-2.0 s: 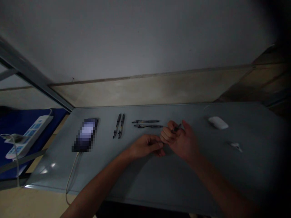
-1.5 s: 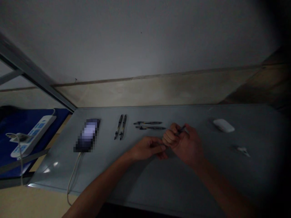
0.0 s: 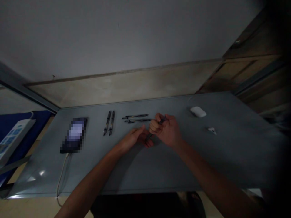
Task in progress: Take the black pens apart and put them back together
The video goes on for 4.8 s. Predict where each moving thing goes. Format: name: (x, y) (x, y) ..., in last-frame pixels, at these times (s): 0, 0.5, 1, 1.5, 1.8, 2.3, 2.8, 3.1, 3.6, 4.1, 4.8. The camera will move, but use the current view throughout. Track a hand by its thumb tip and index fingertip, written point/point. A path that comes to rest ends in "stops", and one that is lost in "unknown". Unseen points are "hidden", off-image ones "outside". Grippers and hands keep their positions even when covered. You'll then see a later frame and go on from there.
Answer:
black pen: (156, 128) (157, 128) (158, 126) (158, 126) (159, 126) (159, 126) (159, 127) (159, 126) (159, 126) (152, 124) (135, 119)
left hand: (146, 125)/(153, 137) (147, 127)/(152, 138) (152, 134)/(152, 139) (152, 135)/(151, 139) (153, 136)/(151, 140) (152, 136)/(151, 140) (152, 136)/(151, 141) (153, 135)/(151, 139) (152, 135)/(150, 140) (146, 125)/(147, 132) (137, 119)/(139, 120)
right hand: (164, 113)/(163, 122) (165, 113)/(164, 123) (165, 112)/(165, 121) (166, 113)/(164, 122) (165, 113)/(164, 122) (167, 111)/(164, 122) (164, 113)/(164, 123) (166, 111)/(164, 122) (165, 112)/(165, 122) (166, 108)/(158, 115) (140, 131)/(141, 133)

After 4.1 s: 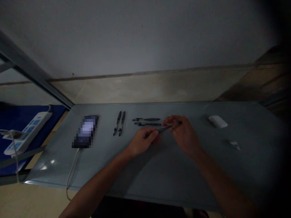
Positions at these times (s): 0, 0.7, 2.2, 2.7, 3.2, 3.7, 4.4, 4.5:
black pen: (165, 128) (147, 121) (126, 123) stops
black pen: (149, 124) (149, 124) (149, 124) (150, 130) (152, 131) stops
left hand: (160, 130)/(160, 137) (151, 122)/(152, 123) (125, 111)/(123, 113) (147, 131)/(147, 127) (150, 131)/(150, 128) (150, 129)/(148, 130) (153, 132)/(151, 129) (152, 131)/(149, 130)
right hand: (184, 114)/(174, 120) (151, 135)/(153, 137) (157, 128)/(154, 124) (157, 131)/(154, 128) (155, 133)/(151, 133) (156, 131)/(155, 131) stops

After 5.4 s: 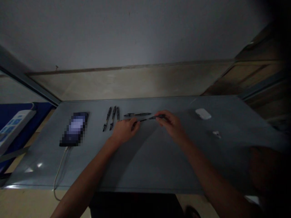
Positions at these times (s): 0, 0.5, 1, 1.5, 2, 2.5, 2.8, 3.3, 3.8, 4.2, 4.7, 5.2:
black pen: (144, 120) (137, 118) (142, 122) (144, 120) (142, 120) (141, 120) (143, 121) (145, 122) (144, 122) (143, 121) (143, 123) (143, 123)
left hand: (139, 122)/(136, 124) (137, 119)/(133, 123) (142, 123)/(134, 127) (140, 118)/(133, 128) (140, 116)/(139, 126) (141, 119)/(139, 125) (143, 122)/(142, 123) (144, 121)/(141, 123) (145, 121)/(141, 123) (142, 117)/(139, 126) stops
right hand: (156, 118)/(155, 116) (161, 114)/(158, 114) (157, 114)/(153, 126) (159, 115)/(158, 123) (154, 118)/(152, 123) (153, 120)/(147, 119) (155, 116)/(147, 119) (157, 114)/(147, 120) (157, 113)/(147, 120) (155, 116)/(146, 120) (151, 120)/(147, 119) (152, 120)/(148, 118)

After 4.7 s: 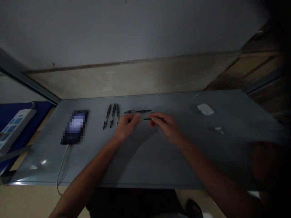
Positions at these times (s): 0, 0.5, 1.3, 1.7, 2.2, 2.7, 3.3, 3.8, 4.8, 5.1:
black pen: (143, 119) (144, 120) (145, 120) (148, 119) (147, 121) (142, 126) (135, 119) (136, 119) (146, 121) (145, 123)
left hand: (140, 113)/(139, 123) (142, 114)/(140, 123) (146, 121)/(142, 123) (143, 119)/(141, 123) (146, 122)/(142, 123) (148, 126)/(142, 126) (142, 115)/(135, 125) (143, 117)/(136, 125) (146, 124)/(143, 123) (147, 126)/(144, 120)
right hand: (151, 117)/(147, 116) (152, 116)/(148, 115) (153, 114)/(148, 115) (157, 114)/(152, 112) (155, 116)/(150, 114) (141, 129)/(135, 120) (152, 115)/(153, 109) (157, 113)/(155, 111) (147, 122)/(145, 119) (146, 123)/(149, 129)

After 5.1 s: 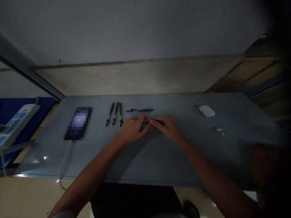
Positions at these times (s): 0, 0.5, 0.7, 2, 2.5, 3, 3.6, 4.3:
black pen: (147, 122) (151, 122) (149, 121) (152, 123) (145, 116) (148, 113) (160, 119) (163, 122)
left hand: (149, 125)/(146, 119) (151, 126)/(149, 122) (148, 122)/(146, 123) (152, 126)/(149, 123) (146, 114)/(144, 123) (137, 106)/(141, 108) (156, 129)/(156, 125) (156, 122)/(158, 132)
right hand: (149, 121)/(151, 128) (152, 118)/(156, 126) (151, 119)/(151, 125) (152, 117)/(160, 128) (149, 121)/(149, 128) (151, 118)/(148, 115) (173, 103)/(165, 110) (175, 105)/(174, 119)

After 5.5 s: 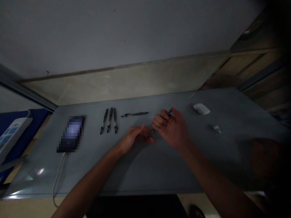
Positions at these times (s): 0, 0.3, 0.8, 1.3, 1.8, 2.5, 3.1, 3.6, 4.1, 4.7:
black pen: (160, 124) (158, 124) (158, 124) (158, 124) (147, 122) (117, 111) (105, 120) (106, 120) stops
black pen: (135, 114) (135, 114) (135, 114) (135, 114) (135, 114) (135, 114) (135, 114) (134, 117) (138, 120) (140, 123)
left hand: (144, 124)/(153, 134) (144, 123)/(153, 133) (147, 125)/(153, 136) (151, 130)/(153, 138) (144, 126)/(147, 127) (119, 109)/(122, 109) (107, 116)/(106, 117) (124, 117)/(123, 112) (134, 122)/(135, 119) (138, 126)/(137, 125)
right hand: (171, 105)/(168, 120) (171, 105)/(169, 120) (169, 106)/(169, 121) (169, 106)/(168, 121) (165, 106)/(154, 112) (138, 130)/(140, 136) (143, 120)/(140, 112) (143, 119)/(137, 117) (143, 121)/(138, 120) (142, 126)/(141, 128)

